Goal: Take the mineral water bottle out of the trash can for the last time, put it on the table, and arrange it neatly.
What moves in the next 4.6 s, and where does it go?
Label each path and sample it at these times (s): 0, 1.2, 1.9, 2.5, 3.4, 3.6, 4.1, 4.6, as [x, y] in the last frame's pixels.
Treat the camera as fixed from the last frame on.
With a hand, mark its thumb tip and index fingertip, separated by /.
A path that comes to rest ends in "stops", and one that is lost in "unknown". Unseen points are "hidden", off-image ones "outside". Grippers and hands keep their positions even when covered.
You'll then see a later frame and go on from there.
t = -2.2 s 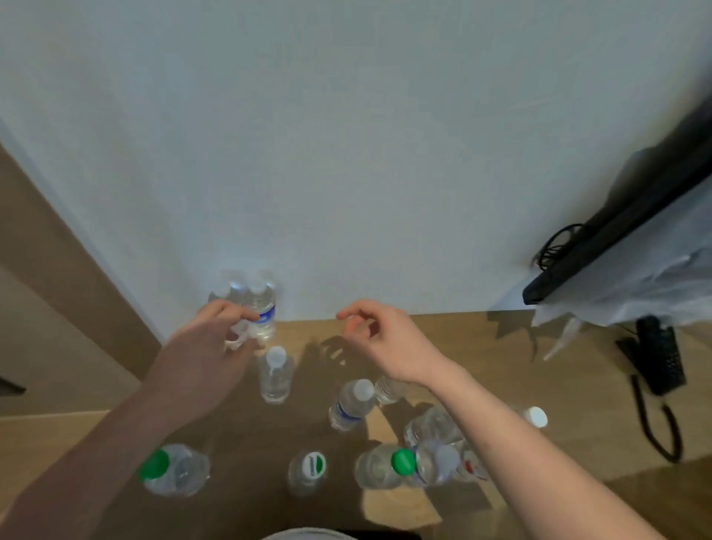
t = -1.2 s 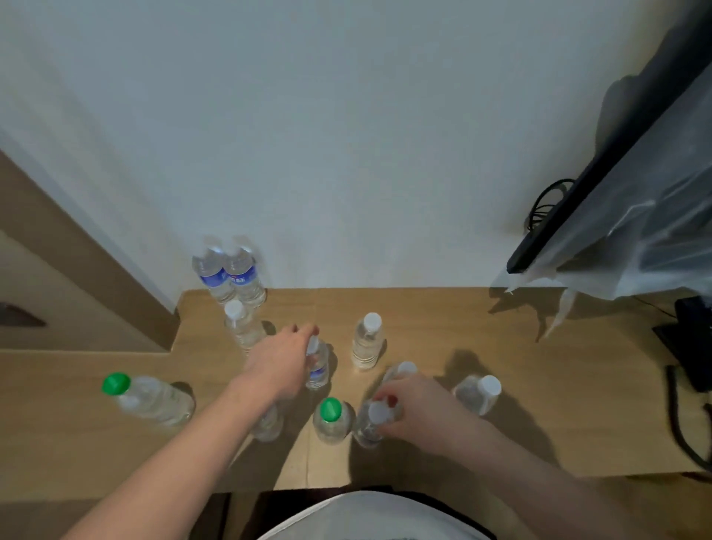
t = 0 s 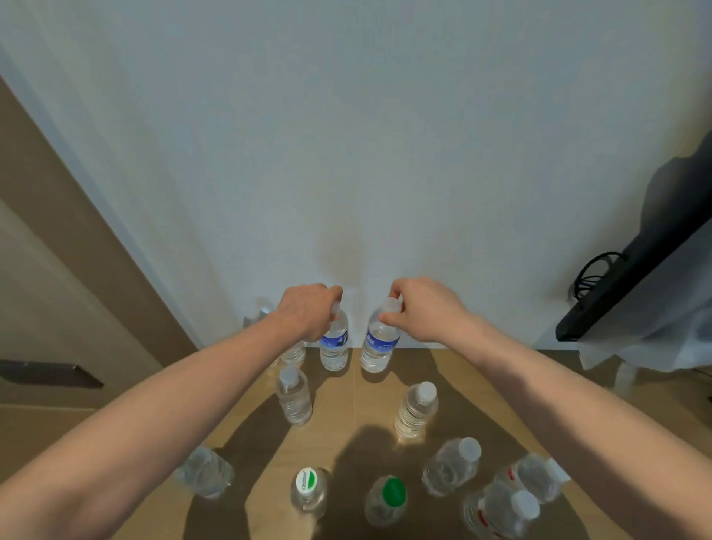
blue-label water bottle: [335, 340] hidden [321, 336] stops
blue-label water bottle: [380, 338] [348, 340] stops
white-capped clear bottle: [294, 394] [294, 394] [294, 394] [294, 394] [294, 394] [294, 394] [303, 399] [373, 437]
left hand: [332, 309]/[334, 296] [342, 324]/[340, 309] [369, 439]/[367, 412] [315, 532]/[289, 477] [193, 461]/[185, 428] [191, 456]/[192, 434] [201, 443]/[202, 427] [214, 437]/[211, 422]
right hand: [379, 314]/[393, 302] [386, 324]/[383, 308] [529, 499]/[521, 472] outside/[441, 499] [329, 458]/[309, 425] [308, 418]/[290, 375] [313, 388]/[311, 378] [384, 430]/[376, 412]

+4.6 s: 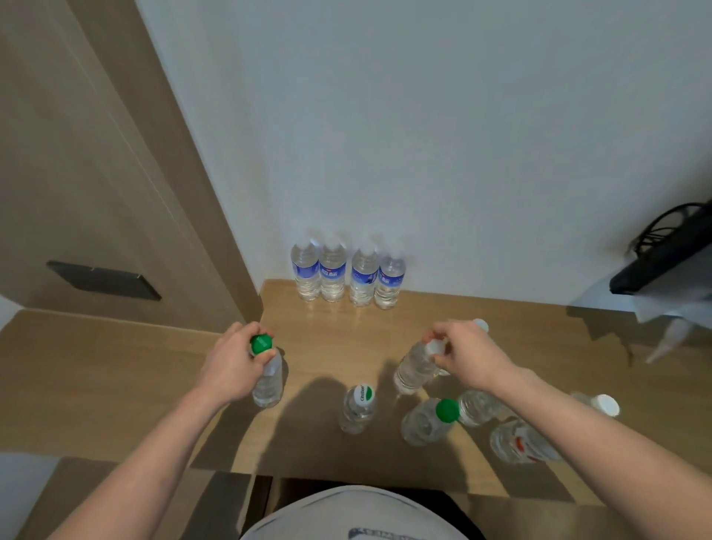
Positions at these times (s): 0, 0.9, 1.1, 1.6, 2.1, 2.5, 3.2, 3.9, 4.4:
green-capped clear bottle: [267, 374] [288, 360] [295, 341] [287, 310] [295, 298] [298, 297] [293, 292] stops
green-capped clear bottle: [428, 422] [429, 421] [446, 404] [371, 294] [326, 304] [324, 302] [320, 296] stops
white-capped clear bottle: [418, 366] [414, 369] [414, 369] [414, 369] [414, 369] [414, 369] [414, 369] [423, 369] [406, 358]
white-capped clear bottle: [477, 330] [477, 330] [477, 330] [477, 330] [477, 330] [477, 330] [477, 330] [477, 330] [467, 349]
left hand: [274, 350]/[270, 336] [282, 343]/[284, 329] [287, 320]/[289, 307] [285, 286]/[289, 272] [292, 276]/[297, 263] [295, 273]/[300, 260] [367, 350]/[376, 326] [450, 350]/[436, 336] [411, 332]/[405, 322]
right hand: [435, 357]/[427, 342] [438, 425]/[448, 413] [454, 383]/[477, 381] [363, 270]/[376, 265] [321, 281]/[329, 281] [315, 281]/[324, 275] [549, 346]/[533, 341] [529, 350]/[511, 330] [472, 338]/[467, 318]

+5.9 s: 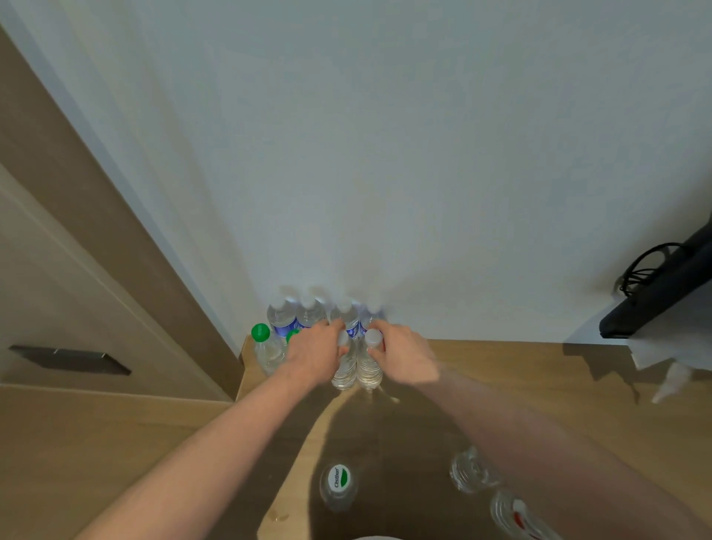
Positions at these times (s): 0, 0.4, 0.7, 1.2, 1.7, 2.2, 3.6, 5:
bottle with white-and-green cap: [338, 487] [338, 487] [340, 485] [363, 475] [431, 361] [409, 328] [402, 320] [402, 320]
white-capped clear bottle: [474, 470] [474, 470] [474, 470] [487, 459] [466, 368] [438, 331] [422, 327] [422, 327]
red-label water bottle: [518, 517] [518, 517] [518, 517] [518, 517] [518, 517] hidden [531, 511] [406, 365]
red-label water bottle: [555, 478] [555, 478] [555, 478] [555, 478] [555, 478] [555, 478] [549, 473] [428, 367]
left hand: [347, 342]/[342, 321] [332, 425]/[325, 401] [354, 502]/[351, 465] [381, 467]/[387, 447] [439, 344]/[443, 329] [413, 310]/[418, 297] [575, 533]/[570, 488] [419, 346]/[411, 329]
right hand: [373, 347]/[371, 332] [427, 415]/[415, 383] [487, 459]/[469, 427] [514, 451]/[505, 444] [486, 357]/[481, 342] [448, 314]/[447, 302] [599, 490]/[581, 452] [448, 354]/[438, 338]

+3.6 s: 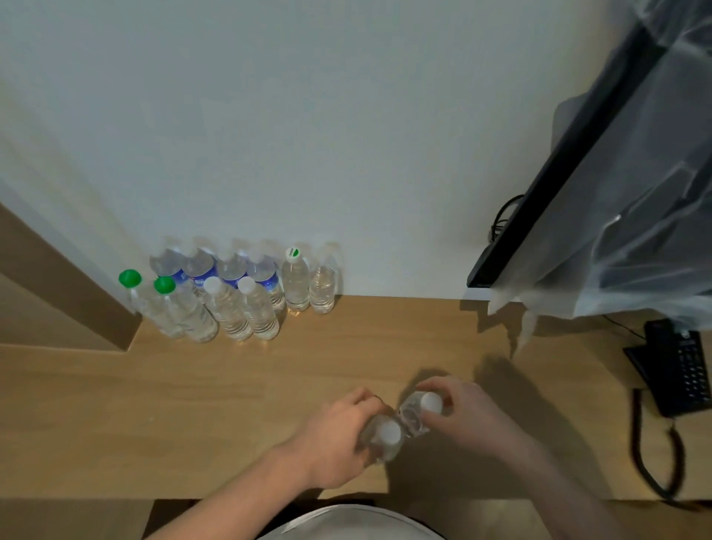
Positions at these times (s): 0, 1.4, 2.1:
red-label water bottle: [380, 439] [295, 315] [294, 311]
red-label water bottle: [419, 411] [327, 320] [325, 316]
left hand: [381, 447]/[389, 412] [285, 291]/[282, 276] [285, 287]/[284, 272]
right hand: [418, 413]/[414, 384] [317, 300]/[311, 286] [320, 295]/[312, 282]

